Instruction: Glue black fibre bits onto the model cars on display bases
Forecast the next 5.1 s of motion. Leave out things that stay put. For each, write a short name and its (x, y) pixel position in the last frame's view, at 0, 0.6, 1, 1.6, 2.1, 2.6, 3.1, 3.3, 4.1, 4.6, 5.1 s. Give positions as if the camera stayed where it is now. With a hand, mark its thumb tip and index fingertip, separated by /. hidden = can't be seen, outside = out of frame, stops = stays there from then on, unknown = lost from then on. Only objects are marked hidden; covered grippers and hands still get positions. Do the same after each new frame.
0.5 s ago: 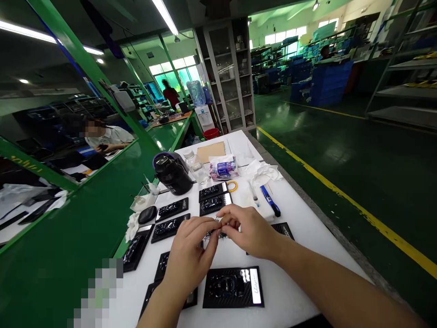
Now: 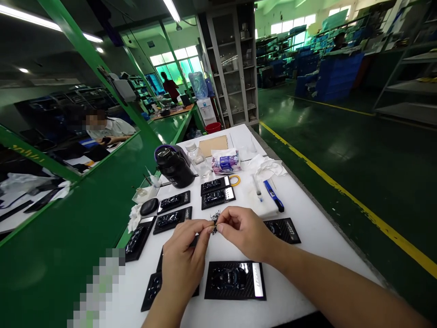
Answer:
tiny black fibre bit: (214, 225) (217, 229) (217, 232) (216, 236) (210, 256) hidden hidden hidden hidden hidden hidden
left hand: (208, 227)/(213, 228) (213, 230)/(214, 235) (218, 230)/(218, 242) (212, 246)/(211, 241) (203, 263)/(206, 263) (232, 285)/(239, 284) (233, 283)/(236, 284) (230, 275)/(223, 260) (231, 272)/(221, 252) (232, 286)/(236, 274) (230, 291)/(240, 286)
right hand: (217, 227)/(219, 231) (220, 231)/(221, 234) (225, 233)/(225, 239) (221, 240)/(222, 241) (237, 261)/(232, 254) (262, 306)/(249, 278) (261, 306)/(241, 279) (261, 306)/(240, 279) (263, 310)/(242, 280) (261, 307)/(242, 281) (262, 306)/(242, 281)

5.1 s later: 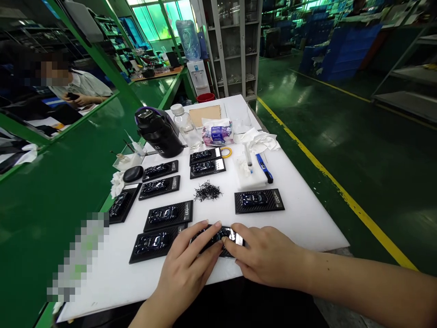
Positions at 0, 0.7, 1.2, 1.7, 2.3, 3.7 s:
right hand: (241, 259)/(225, 240) (241, 260)/(224, 240) (242, 259)/(225, 240) (240, 259)/(225, 240) (240, 260)/(225, 241) (241, 260)/(231, 231)

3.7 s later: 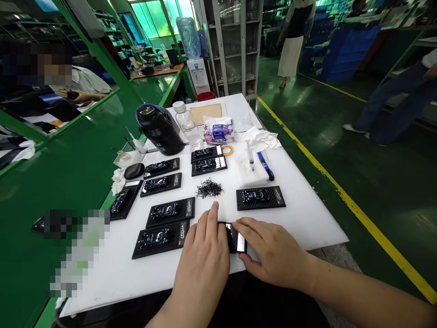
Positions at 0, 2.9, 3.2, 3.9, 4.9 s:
right hand: (243, 255)/(233, 227) (143, 286)/(142, 300) (147, 255)/(143, 263) (168, 197)/(168, 186) (167, 196)/(162, 192)

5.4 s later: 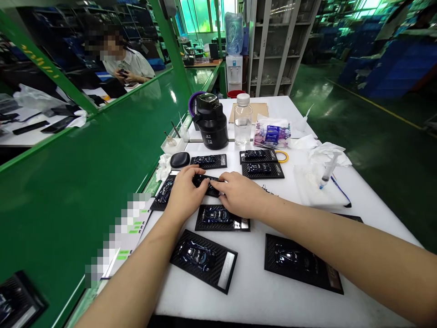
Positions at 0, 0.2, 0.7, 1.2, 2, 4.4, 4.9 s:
dark model car on black display base: (17, 303) (17, 303) (17, 303) (17, 303) (17, 303) (17, 303) (189, 215)
clear glue syringe: (329, 169) (329, 169) (329, 169) (329, 169) (329, 169) (333, 178) (323, 170)
right hand: (220, 194)/(210, 184) (221, 194)/(212, 187) (221, 196)/(213, 184) (221, 195)/(214, 186) (222, 196)/(216, 188) (330, 171)/(326, 170) (330, 167)/(323, 168)

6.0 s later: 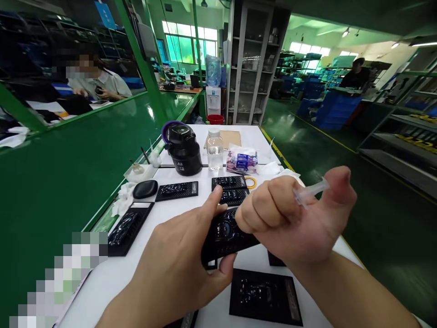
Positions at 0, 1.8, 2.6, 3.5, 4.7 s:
dark model car on black display base: (227, 232) hidden (196, 220) hidden (184, 224)
clear glue syringe: (304, 194) (233, 210) (299, 182) (289, 197) (289, 197)
tiny black fibre bit: hidden hidden hidden (245, 223) (249, 231)
right hand: (365, 162)/(300, 220) (246, 243)/(248, 227) (303, 189)/(313, 170) (254, 226)/(251, 229) (254, 232)/(258, 238)

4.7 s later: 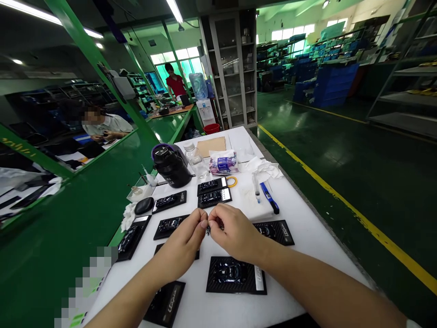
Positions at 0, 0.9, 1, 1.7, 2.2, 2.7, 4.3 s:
tiny black fibre bit: (208, 223) (187, 245) (177, 253) hidden hidden hidden hidden
left hand: (209, 218)/(205, 232) (178, 252)/(184, 252) (163, 259)/(170, 258) (167, 201)/(169, 202) (169, 203)/(173, 204) (170, 204)/(172, 203) (172, 206)/(173, 191)
right hand: (213, 223)/(215, 227) (189, 248)/(193, 252) (179, 253)/(184, 258) (175, 212)/(176, 200) (180, 213)/(174, 204) (180, 212)/(173, 207) (181, 211)/(179, 208)

